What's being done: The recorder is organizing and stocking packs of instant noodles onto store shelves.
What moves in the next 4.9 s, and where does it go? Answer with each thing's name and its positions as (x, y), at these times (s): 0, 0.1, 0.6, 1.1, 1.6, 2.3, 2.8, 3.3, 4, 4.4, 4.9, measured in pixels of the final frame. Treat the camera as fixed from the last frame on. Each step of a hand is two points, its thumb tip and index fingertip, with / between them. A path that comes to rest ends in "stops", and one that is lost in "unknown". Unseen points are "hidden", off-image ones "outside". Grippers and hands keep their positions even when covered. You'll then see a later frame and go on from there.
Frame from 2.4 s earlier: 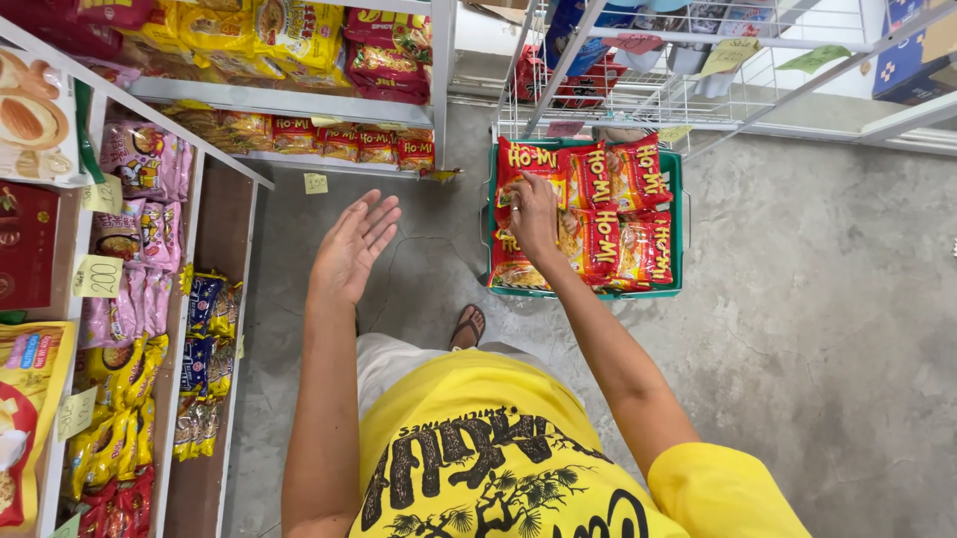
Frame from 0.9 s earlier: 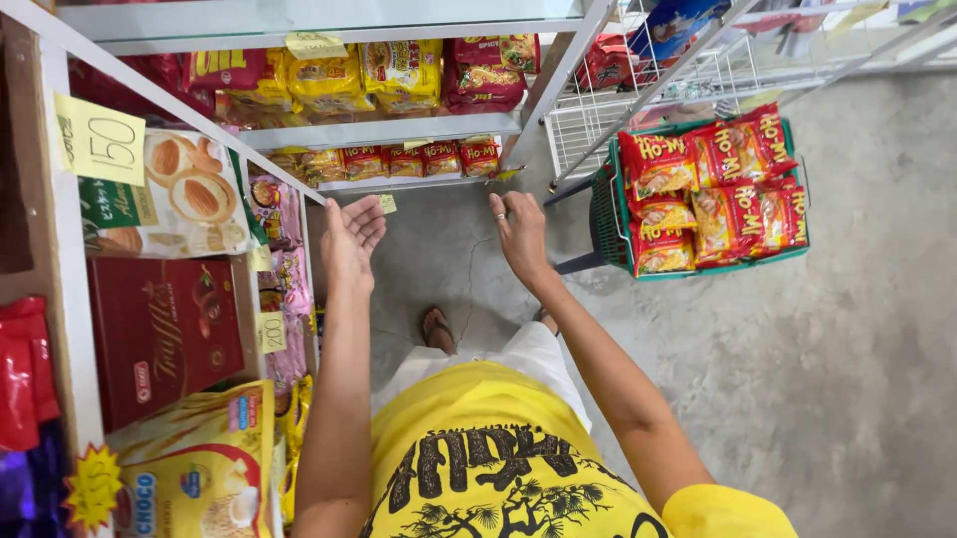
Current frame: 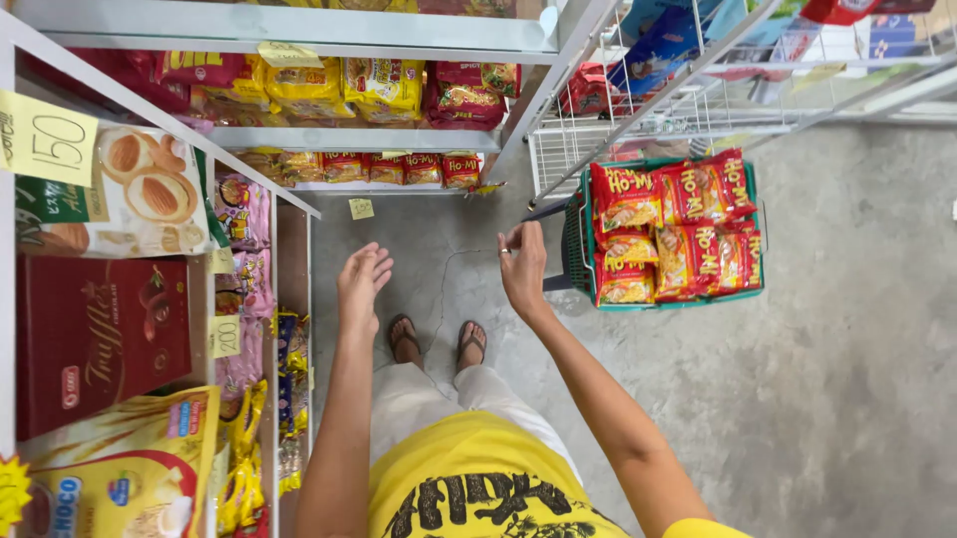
red Ho-Mi noodle pack: (345, 167) (345, 167) (345, 167) (345, 167) (345, 167) (345, 167) (345, 167) (345, 167) (362, 171) (371, 179) (341, 196)
left hand: (369, 253)/(375, 246) (377, 259)/(382, 252) (389, 260)/(397, 255) (384, 220)/(382, 220) (390, 194)/(387, 189) (390, 195)/(386, 186) (362, 198)/(356, 191) (359, 199)/(352, 192) (358, 199)/(351, 192) (359, 195)/(342, 190) (356, 197)/(343, 201)
right hand: (499, 237)/(512, 239) (504, 236)/(518, 242) (482, 219)/(499, 225) (452, 191)/(461, 192) (443, 180)/(452, 174) (444, 179)/(455, 173) (416, 181)/(428, 172) (382, 163)/(386, 164) (388, 171)/(394, 167) (407, 178)/(407, 175) (371, 161)/(360, 160)

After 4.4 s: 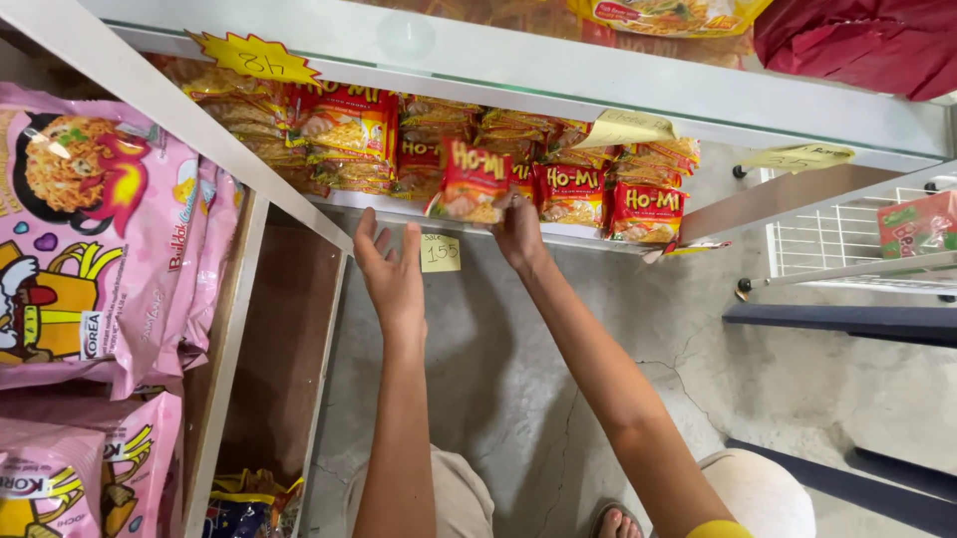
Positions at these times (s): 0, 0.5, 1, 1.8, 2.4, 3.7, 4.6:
red Ho-Mi noodle pack: (476, 182) (389, 221) (364, 220) (384, 227) (523, 236) (542, 330) hidden
red Ho-Mi noodle pack: (420, 164) (420, 164) (437, 169) (482, 184) (596, 275) (607, 333) hidden
left hand: (409, 225)/(371, 210) (403, 229)/(371, 234) (377, 229)/(344, 233) (391, 235)/(362, 243) (505, 245)/(502, 229) (516, 329)/(523, 327) unknown
right hand: (499, 202)/(499, 196) (441, 156)/(415, 154) (390, 154)/(386, 154) (542, 191)/(528, 191) (593, 278)/(579, 264) (594, 351)/(589, 327) outside

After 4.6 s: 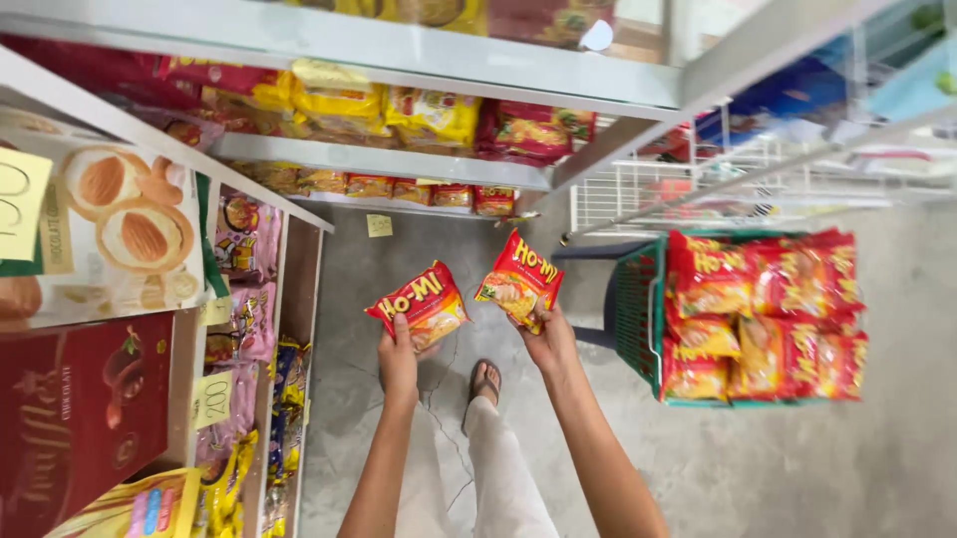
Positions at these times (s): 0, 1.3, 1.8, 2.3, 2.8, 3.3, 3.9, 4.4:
red Ho-Mi noodle pack: (420, 306) (667, 388) (823, 390) (814, 387) (784, 363) (728, 359) (724, 343) (733, 345)
red Ho-Mi noodle pack: (519, 281) (813, 380) outside outside outside outside outside outside
left hand: (401, 313)/(411, 310) (590, 338)/(586, 326) (720, 340)/(698, 315) (723, 362)/(688, 335) (694, 336)/(684, 329) (680, 337)/(666, 334) (684, 342)/(656, 325) (694, 338)/(654, 323)
right hand: (540, 301)/(539, 284) (833, 425)/(825, 401) outside outside outside outside outside outside

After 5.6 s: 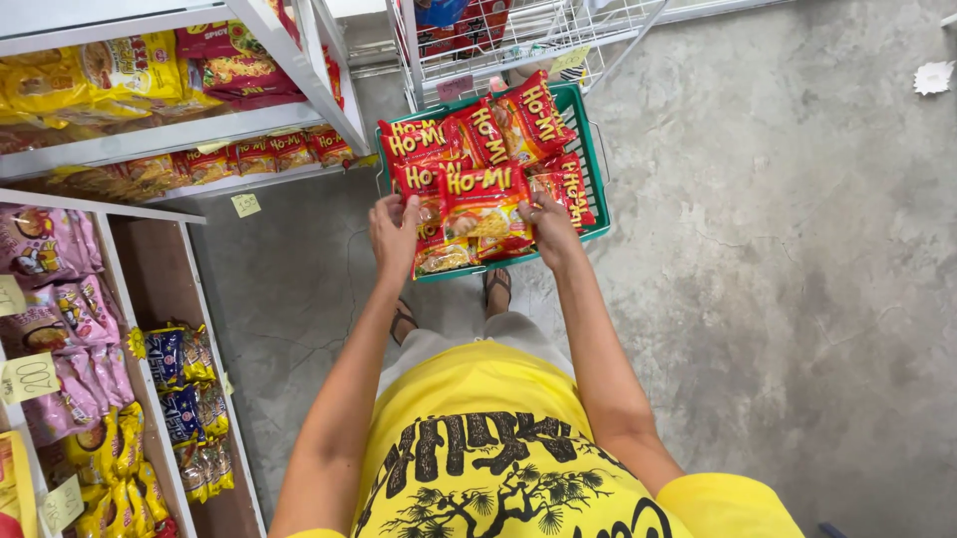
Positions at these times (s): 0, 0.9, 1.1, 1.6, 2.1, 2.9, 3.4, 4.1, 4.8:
red Ho-Mi noodle pack: (486, 200) (426, 246) (429, 246) (450, 253) (450, 264) (457, 253) (455, 253) (452, 254) (444, 260)
left hand: (412, 199)/(391, 198) (410, 250)/(403, 246) (411, 249)/(407, 245) (437, 249)/(425, 246) (435, 261)/(418, 267) (459, 253)/(405, 239) (470, 274)/(449, 234) (468, 275)/(437, 229) (451, 266)/(441, 223)
right hand: (522, 204)/(519, 193) (579, 182)/(578, 186) (581, 182)/(581, 184) (573, 217)/(594, 200) (562, 225)/(583, 199) (528, 221)/(555, 172) (520, 232)/(528, 183) (505, 221)/(526, 173) (528, 188)/(538, 150)

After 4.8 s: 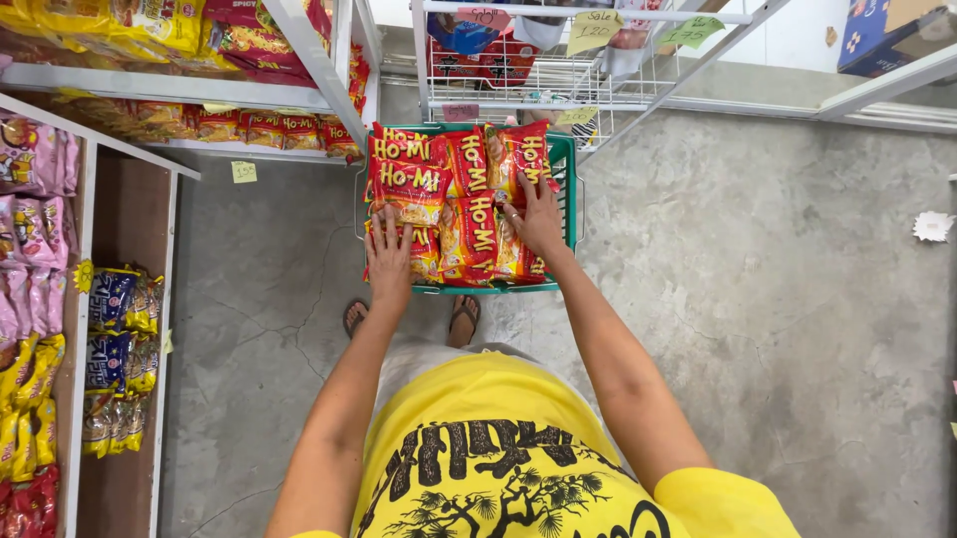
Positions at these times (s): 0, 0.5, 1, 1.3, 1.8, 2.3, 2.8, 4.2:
left hand: (407, 266)/(406, 218) (418, 283)/(403, 222) (403, 283)/(376, 229) (394, 279)/(366, 235) (367, 286)/(348, 244) (269, 284)/(280, 245) (174, 308)/(173, 273) (140, 218)/(111, 199)
right hand: (503, 205)/(522, 170) (466, 216)/(482, 179) (429, 223)/(427, 201) (430, 227)/(429, 208) (410, 233)/(412, 214) (339, 243)/(336, 230) (244, 262)/(246, 257) (204, 209)/(220, 177)

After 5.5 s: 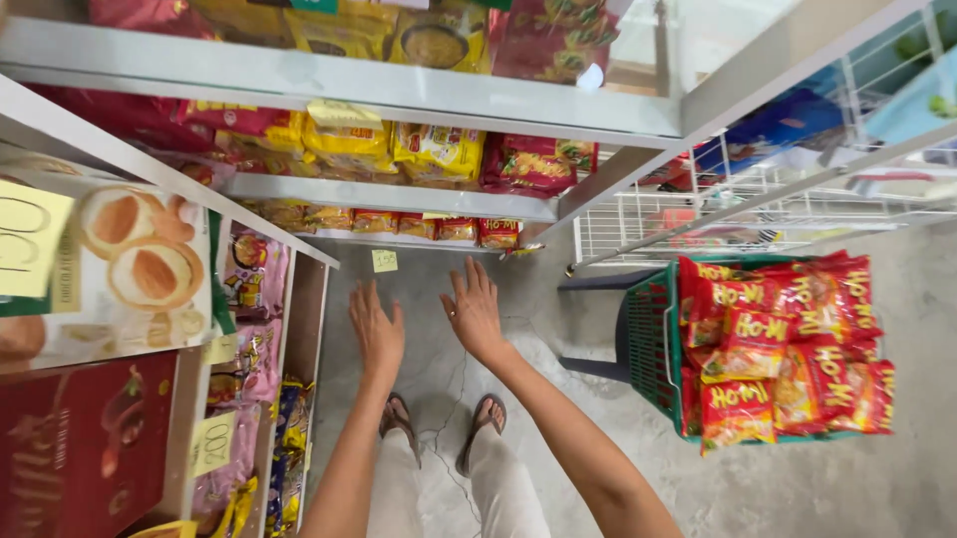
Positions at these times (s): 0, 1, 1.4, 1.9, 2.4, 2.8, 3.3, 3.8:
red Ho-Mi noodle pack: (329, 217) (329, 217) (329, 217) (329, 217) (333, 208) (356, 224) (386, 255) (378, 251)
left hand: (396, 301)/(371, 281) (389, 266)/(366, 252) (385, 259)/(370, 241) (368, 252)/(357, 237) (364, 250)/(350, 236) (369, 248)/(348, 237) (401, 253)/(394, 247) (388, 243)/(383, 240)
right hand: (443, 296)/(453, 269) (411, 244)/(417, 221) (388, 228)/(392, 209) (350, 210)/(360, 200) (351, 211)/(357, 215) (386, 224)/(388, 222) (427, 262)/(421, 250) (458, 181)/(465, 175)

